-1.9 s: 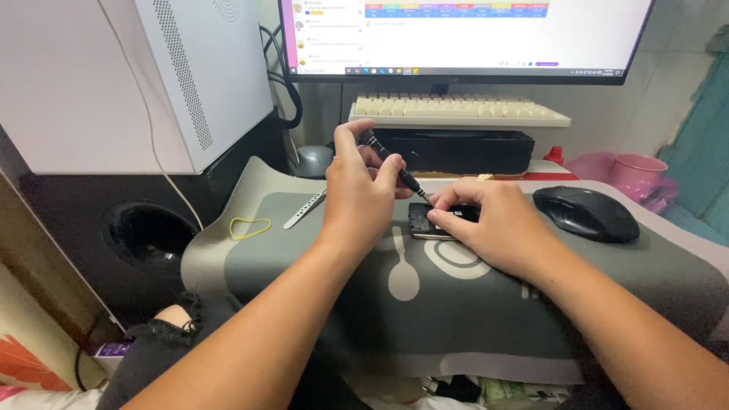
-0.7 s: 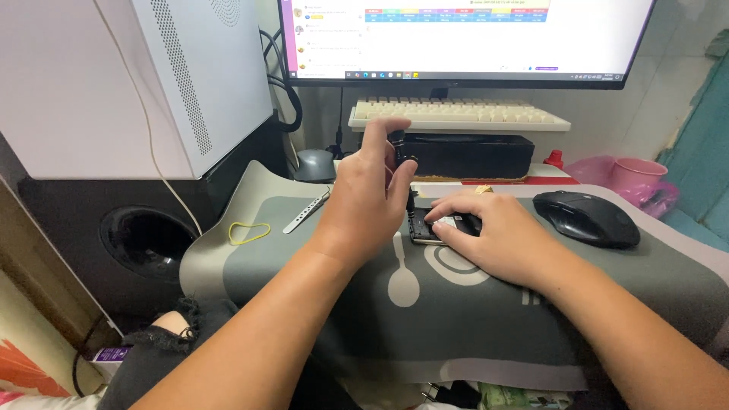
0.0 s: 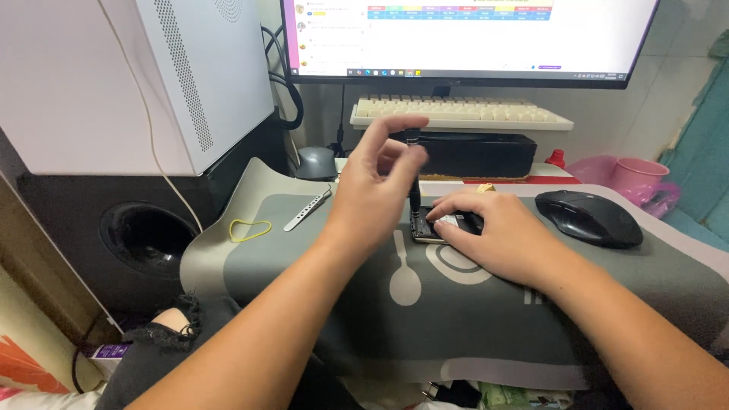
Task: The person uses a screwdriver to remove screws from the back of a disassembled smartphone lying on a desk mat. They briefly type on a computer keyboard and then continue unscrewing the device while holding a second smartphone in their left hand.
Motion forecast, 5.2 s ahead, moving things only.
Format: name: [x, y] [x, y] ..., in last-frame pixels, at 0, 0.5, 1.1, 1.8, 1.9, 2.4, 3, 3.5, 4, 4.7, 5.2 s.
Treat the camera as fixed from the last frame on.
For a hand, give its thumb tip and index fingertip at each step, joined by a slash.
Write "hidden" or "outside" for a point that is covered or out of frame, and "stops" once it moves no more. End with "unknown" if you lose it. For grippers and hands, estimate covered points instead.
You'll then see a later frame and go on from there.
black precision screwdriver: [415, 177] [416, 176] [421, 175] [330, 154] [331, 156] [328, 159] [319, 169] [395, 173] [403, 176] [403, 174] [397, 163]
left hand: [414, 152]/[424, 122] [411, 150]/[428, 122] [429, 166]/[433, 121] [329, 147]/[313, 109] [329, 150]/[313, 113] [325, 152]/[310, 120] [309, 154]/[297, 123] [382, 160]/[370, 133] [390, 165]/[379, 135] [398, 162]/[386, 129] [395, 148]/[377, 113]
right hand: [439, 223]/[429, 219] [438, 225]/[430, 222] [439, 226]/[429, 221] [437, 231]/[425, 215] [436, 231]/[426, 216] [449, 220]/[439, 211] [448, 218]/[440, 211] [442, 212]/[438, 208] [443, 216]/[443, 217] [444, 218]/[445, 216] [432, 219]/[436, 208]

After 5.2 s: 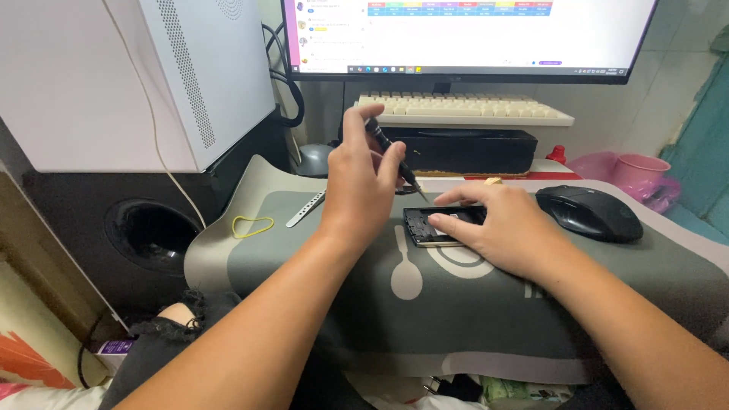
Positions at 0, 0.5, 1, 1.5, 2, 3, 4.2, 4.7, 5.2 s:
black precision screwdriver: [398, 159] [406, 163] [424, 164] [425, 163] [423, 163] [391, 138] [370, 230] stops
left hand: [396, 144]/[378, 110] [409, 152]/[398, 114] [427, 132]/[436, 107] [417, 138]/[435, 107] [413, 142]/[435, 108] [398, 138]/[398, 101] [375, 201]/[377, 196] [373, 195]/[375, 193] [377, 180]/[375, 187]
right hand: [433, 214]/[437, 204] [431, 218]/[433, 207] [428, 217]/[433, 206] [428, 217]/[433, 207] [428, 216]/[433, 206] [444, 208]/[439, 197] [562, 214]/[541, 191] [561, 214]/[542, 188] [559, 186]/[565, 180]

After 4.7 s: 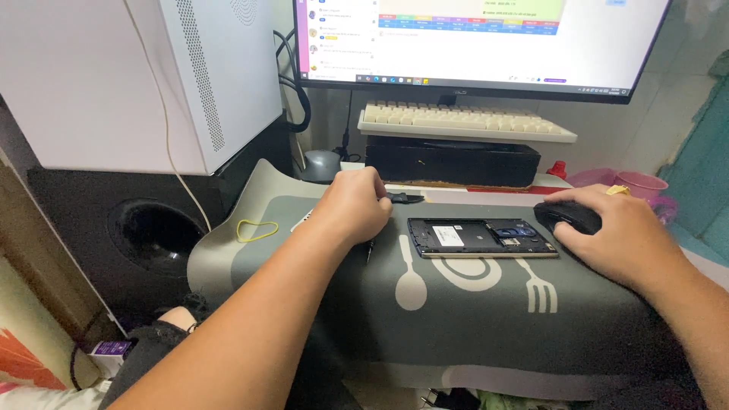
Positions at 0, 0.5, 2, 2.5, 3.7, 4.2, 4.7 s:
left hand: [378, 202]/[380, 200] [383, 188]/[380, 195] [411, 106]/[409, 110] [419, 101]/[402, 111] [413, 107]/[401, 113] [413, 104]/[399, 110] [420, 106]/[406, 113]
right hand: [564, 228]/[545, 203] [563, 201]/[569, 195] [480, 108]/[475, 123] [461, 111]/[459, 114] [467, 112]/[466, 107] [463, 114]/[458, 114] [452, 117]/[451, 113]

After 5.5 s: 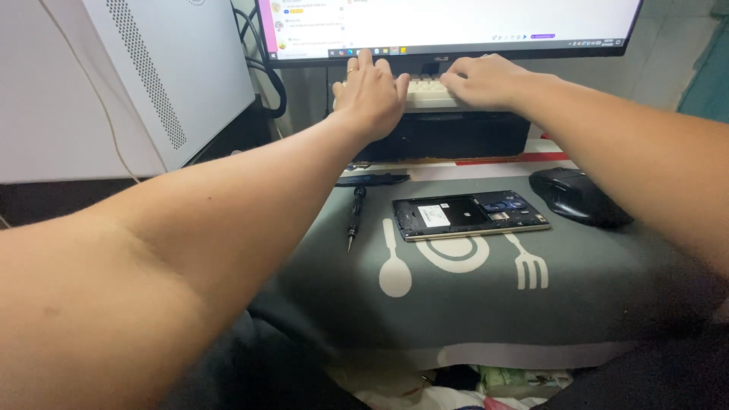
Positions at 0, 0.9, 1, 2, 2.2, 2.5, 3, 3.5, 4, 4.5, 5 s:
black precision screwdriver: [355, 215] [355, 215] [355, 215] [355, 215] [355, 215] [355, 215] [355, 215] [355, 215] [355, 215] [343, 141] [352, 141]
black smartphone with back cover removed: [469, 214] [469, 214] [469, 214] [469, 214] [469, 214] [469, 214] [469, 214] [469, 214] [469, 214] [465, 212] [484, 230]
left hand: [405, 72]/[385, 76] [412, 74]/[390, 78] [411, 72]/[386, 76] [430, 75]/[405, 83] [416, 71]/[399, 77] [415, 75]/[396, 79] [421, 80]/[414, 79] [415, 75]/[398, 75] [374, 153]/[348, 156] [339, 139]/[335, 152] [356, 144]/[317, 88]
right hand: [442, 75]/[445, 75] [444, 73]/[435, 87] [440, 81]/[441, 79] [444, 74]/[430, 83] [451, 71]/[454, 83] [452, 73]/[446, 86] [450, 69]/[449, 77] [448, 76]/[446, 79] [465, 91]/[478, 99] [436, 224]/[445, 187] [443, 205]/[450, 174]

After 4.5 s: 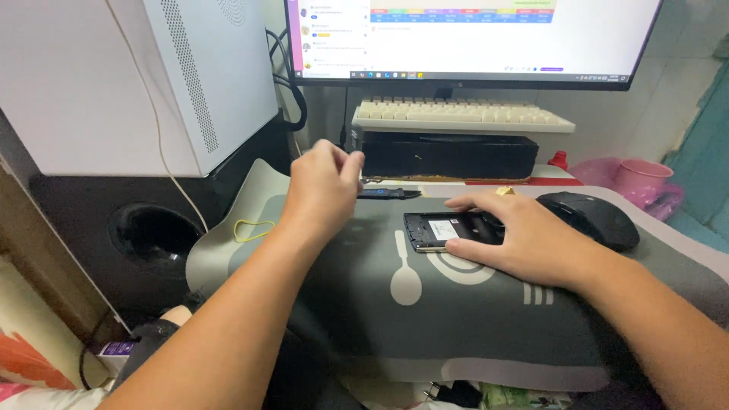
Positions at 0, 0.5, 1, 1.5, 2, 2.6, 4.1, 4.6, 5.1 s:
black precision screwdriver: [357, 157] [366, 158] [363, 162] [387, 170] [401, 173] [408, 172] stops
black smartphone with back cover removed: [469, 231] [488, 250] [459, 241] [449, 234] stops
left hand: [354, 155]/[349, 167] [370, 160]/[338, 108] [370, 163]/[340, 111] [395, 175]/[379, 123] [406, 179]/[398, 122] [405, 179]/[413, 121] [415, 168]/[424, 121] [407, 167]/[417, 118] [413, 167]/[416, 121]
right hand: [443, 239]/[452, 205] [450, 221]/[457, 193] [493, 213]/[500, 198] [429, 252]/[424, 213] stops

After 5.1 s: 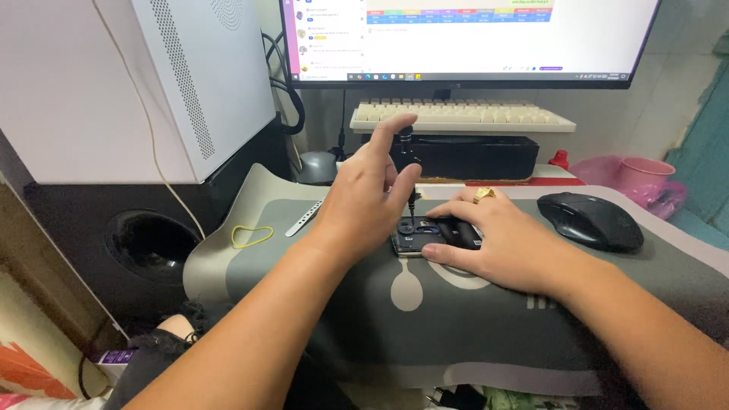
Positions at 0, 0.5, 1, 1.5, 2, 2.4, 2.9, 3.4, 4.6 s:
black precision screwdriver: [409, 174] [356, 165] [377, 161] [416, 175] [422, 177] [437, 177] [439, 177] [435, 175] [391, 167]
left hand: [412, 171]/[415, 123] [365, 168]/[352, 160] [386, 162]/[367, 134] [423, 184]/[410, 127] [426, 185]/[418, 128] [446, 192]/[447, 128] [444, 179]/[448, 131] [441, 180]/[441, 127] [403, 175]/[393, 154]
right hand: [426, 253]/[424, 219] [429, 253]/[425, 219] [447, 252]/[440, 230] stops

